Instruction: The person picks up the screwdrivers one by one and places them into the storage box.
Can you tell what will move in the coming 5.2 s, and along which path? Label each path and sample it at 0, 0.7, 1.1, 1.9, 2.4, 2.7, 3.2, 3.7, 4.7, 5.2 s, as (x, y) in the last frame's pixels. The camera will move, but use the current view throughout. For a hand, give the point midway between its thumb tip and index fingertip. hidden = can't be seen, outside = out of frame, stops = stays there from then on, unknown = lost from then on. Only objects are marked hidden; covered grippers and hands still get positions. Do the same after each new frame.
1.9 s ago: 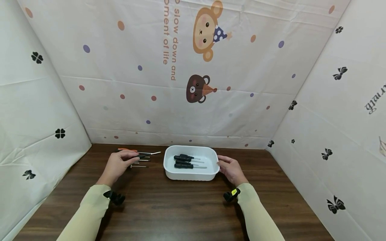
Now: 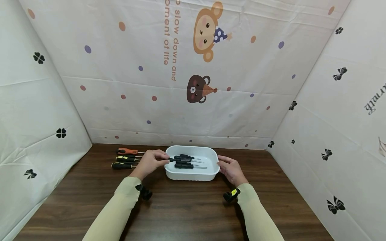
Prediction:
slim black screwdriver: (174, 161) (180, 164) (182, 167) stops
left hand: (170, 161) (179, 165) (181, 168) (178, 171) (177, 168) (177, 168) (177, 168) (177, 164) (172, 157) (161, 157)

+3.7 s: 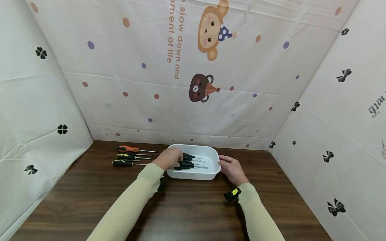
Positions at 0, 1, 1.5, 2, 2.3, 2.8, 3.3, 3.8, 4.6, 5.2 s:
left hand: (179, 163) (174, 155) (162, 156) (151, 157) (143, 157) (132, 161) (128, 163) (124, 165) (121, 166) (120, 167)

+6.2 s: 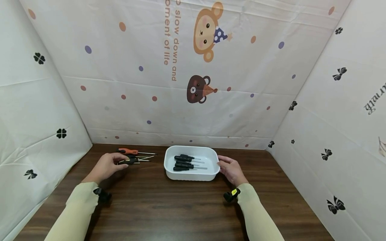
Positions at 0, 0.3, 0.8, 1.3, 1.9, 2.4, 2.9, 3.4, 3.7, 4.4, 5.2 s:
black screwdriver with yellow markings: (133, 161) (141, 156) (155, 156) (168, 161) (180, 164) (183, 168) stops
left hand: (127, 164) (134, 160) (149, 159) (163, 163) (176, 166) (180, 170) (182, 172) (180, 173) (179, 173) (176, 167) (180, 171)

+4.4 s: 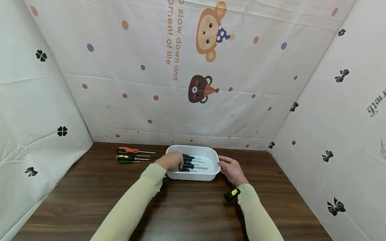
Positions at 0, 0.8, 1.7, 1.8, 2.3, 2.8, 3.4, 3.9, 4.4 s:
left hand: (176, 167) (180, 171) (177, 163) (176, 161) (165, 158) (149, 157) (135, 159) (127, 161) (123, 164)

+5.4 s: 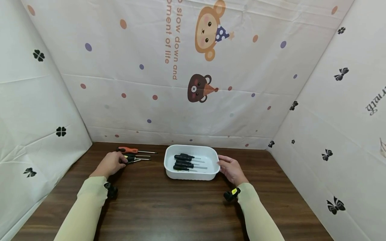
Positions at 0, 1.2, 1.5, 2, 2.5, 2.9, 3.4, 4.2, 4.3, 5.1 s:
small dark green screwdriver: (132, 161) (135, 157) (142, 153) (156, 153) (169, 152) (176, 156) (183, 160) (187, 164) (187, 164) (185, 166)
left hand: (124, 166) (131, 160) (137, 156) (152, 154) (163, 153) (172, 157) (181, 161) (185, 164) (184, 165) (181, 168)

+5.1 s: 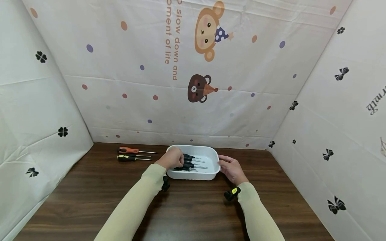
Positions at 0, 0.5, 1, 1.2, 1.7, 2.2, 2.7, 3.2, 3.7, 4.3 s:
left hand: (182, 168) (181, 168) (182, 166) (181, 162) (175, 154) (156, 153) (140, 154) (134, 156) (130, 158) (127, 159)

